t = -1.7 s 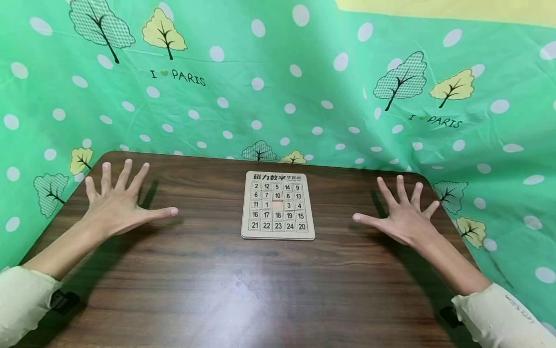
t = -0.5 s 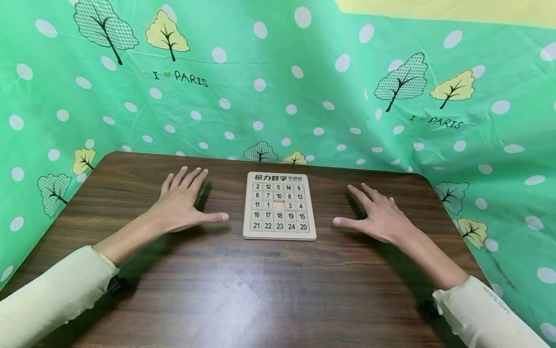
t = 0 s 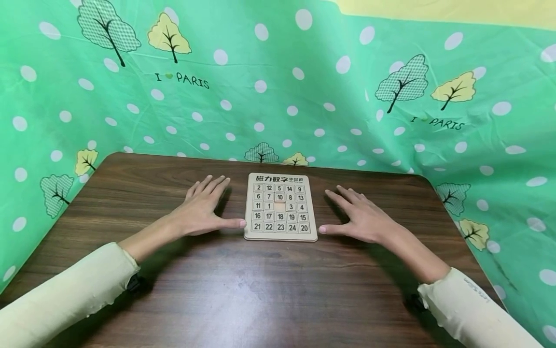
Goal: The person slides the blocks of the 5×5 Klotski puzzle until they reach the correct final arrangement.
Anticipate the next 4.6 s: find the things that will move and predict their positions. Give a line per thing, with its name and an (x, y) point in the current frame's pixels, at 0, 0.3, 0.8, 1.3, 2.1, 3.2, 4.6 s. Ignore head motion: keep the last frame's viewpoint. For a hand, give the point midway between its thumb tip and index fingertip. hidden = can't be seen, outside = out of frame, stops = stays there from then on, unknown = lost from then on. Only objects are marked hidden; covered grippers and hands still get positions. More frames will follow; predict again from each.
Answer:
left hand: (243, 199) (252, 201) (264, 209) stops

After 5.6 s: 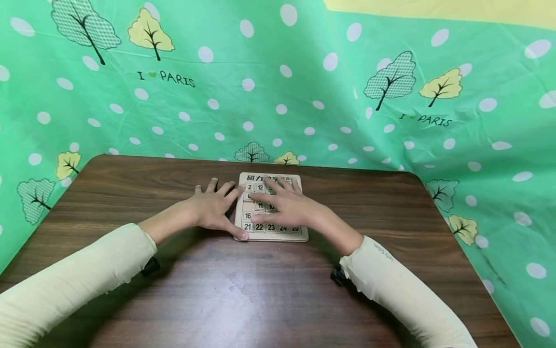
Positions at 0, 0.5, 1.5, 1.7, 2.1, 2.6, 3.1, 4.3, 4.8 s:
right hand: (259, 208) (260, 215) (265, 201) (264, 207) (255, 198) (265, 200) (259, 208) unknown

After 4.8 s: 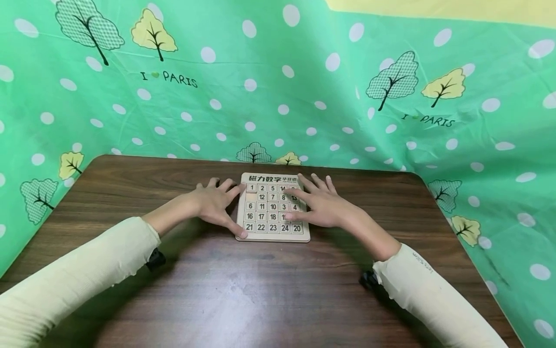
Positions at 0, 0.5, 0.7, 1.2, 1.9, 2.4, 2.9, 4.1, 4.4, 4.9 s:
right hand: (293, 204) (298, 211) (296, 210) (283, 210) (277, 208) (281, 211) (288, 207) (286, 215) (295, 215) (285, 208)

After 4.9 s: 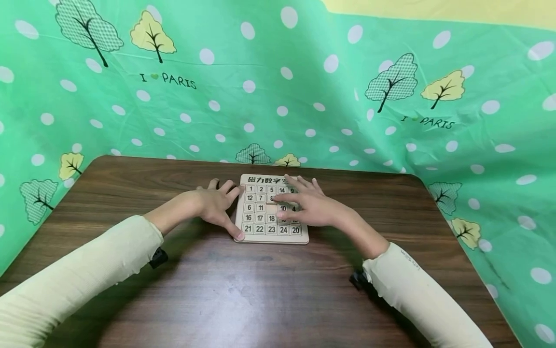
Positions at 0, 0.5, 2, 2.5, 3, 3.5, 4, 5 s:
wooden number tile 3: (281, 202) (281, 202) (281, 202) (281, 202) (286, 198) (282, 191) (272, 190) (272, 190)
wooden number tile 14: (281, 189) (281, 189) (281, 189) (272, 190) (272, 190) (272, 190) (272, 190) (271, 198)

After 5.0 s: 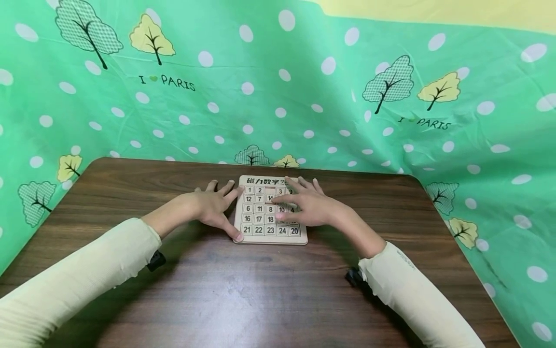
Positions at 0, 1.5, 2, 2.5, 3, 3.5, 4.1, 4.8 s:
right hand: (282, 209) (293, 212) (300, 213) unknown

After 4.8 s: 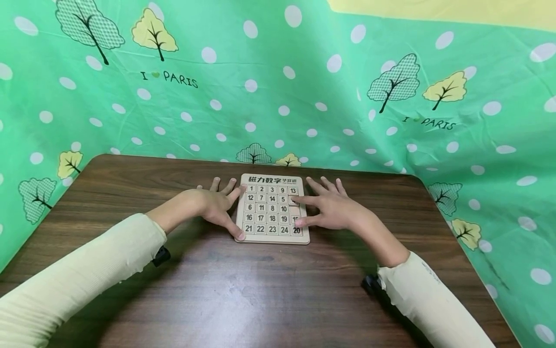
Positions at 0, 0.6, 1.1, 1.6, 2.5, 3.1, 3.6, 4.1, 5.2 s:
wooden number tile 10: (283, 209) (284, 208) (295, 209) (295, 209) (295, 209) hidden hidden hidden hidden
right hand: (302, 211) (296, 221) (305, 219) (294, 208) (303, 210) (300, 203) (302, 211) (294, 204) (294, 203)

